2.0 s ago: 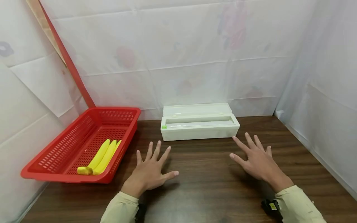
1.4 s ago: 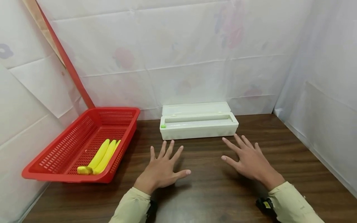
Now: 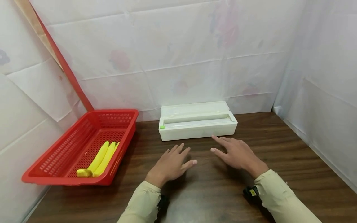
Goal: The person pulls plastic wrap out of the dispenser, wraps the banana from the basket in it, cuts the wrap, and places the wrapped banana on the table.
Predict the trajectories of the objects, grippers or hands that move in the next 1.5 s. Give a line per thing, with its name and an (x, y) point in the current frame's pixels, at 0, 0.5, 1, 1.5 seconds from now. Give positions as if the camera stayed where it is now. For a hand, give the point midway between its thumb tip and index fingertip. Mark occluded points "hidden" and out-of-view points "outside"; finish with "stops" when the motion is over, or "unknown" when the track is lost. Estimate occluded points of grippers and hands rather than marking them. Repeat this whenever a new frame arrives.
left hand: (188, 155) (182, 147) (172, 133) (167, 125)
right hand: (208, 143) (211, 135) (219, 126) (221, 124)

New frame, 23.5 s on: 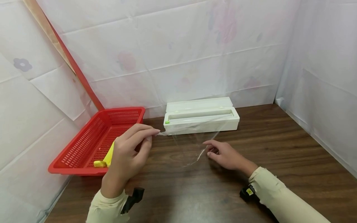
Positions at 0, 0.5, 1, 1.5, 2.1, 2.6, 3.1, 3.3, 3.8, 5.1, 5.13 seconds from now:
clear plastic wrap: (196, 138) (196, 138) (198, 143) (202, 151) (207, 157) stops
left hand: (149, 135) (148, 139) (148, 151) (162, 176) (176, 192) (175, 194) (167, 203) (166, 202) (165, 200) (158, 171) (158, 170)
right hand: (201, 149) (201, 152) (211, 156) (228, 162) (239, 167) (241, 170) (238, 171) (238, 171) (237, 170) (239, 161) (239, 160)

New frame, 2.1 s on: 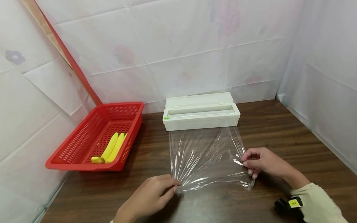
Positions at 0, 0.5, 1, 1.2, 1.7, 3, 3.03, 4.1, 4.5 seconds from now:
left hand: (175, 189) (174, 191) (166, 200) (165, 199) (164, 197) (157, 168) (157, 167) (165, 127) (168, 125)
right hand: (240, 164) (241, 167) (238, 169) (238, 169) (237, 167) (239, 159) (239, 158) (233, 122) (230, 121)

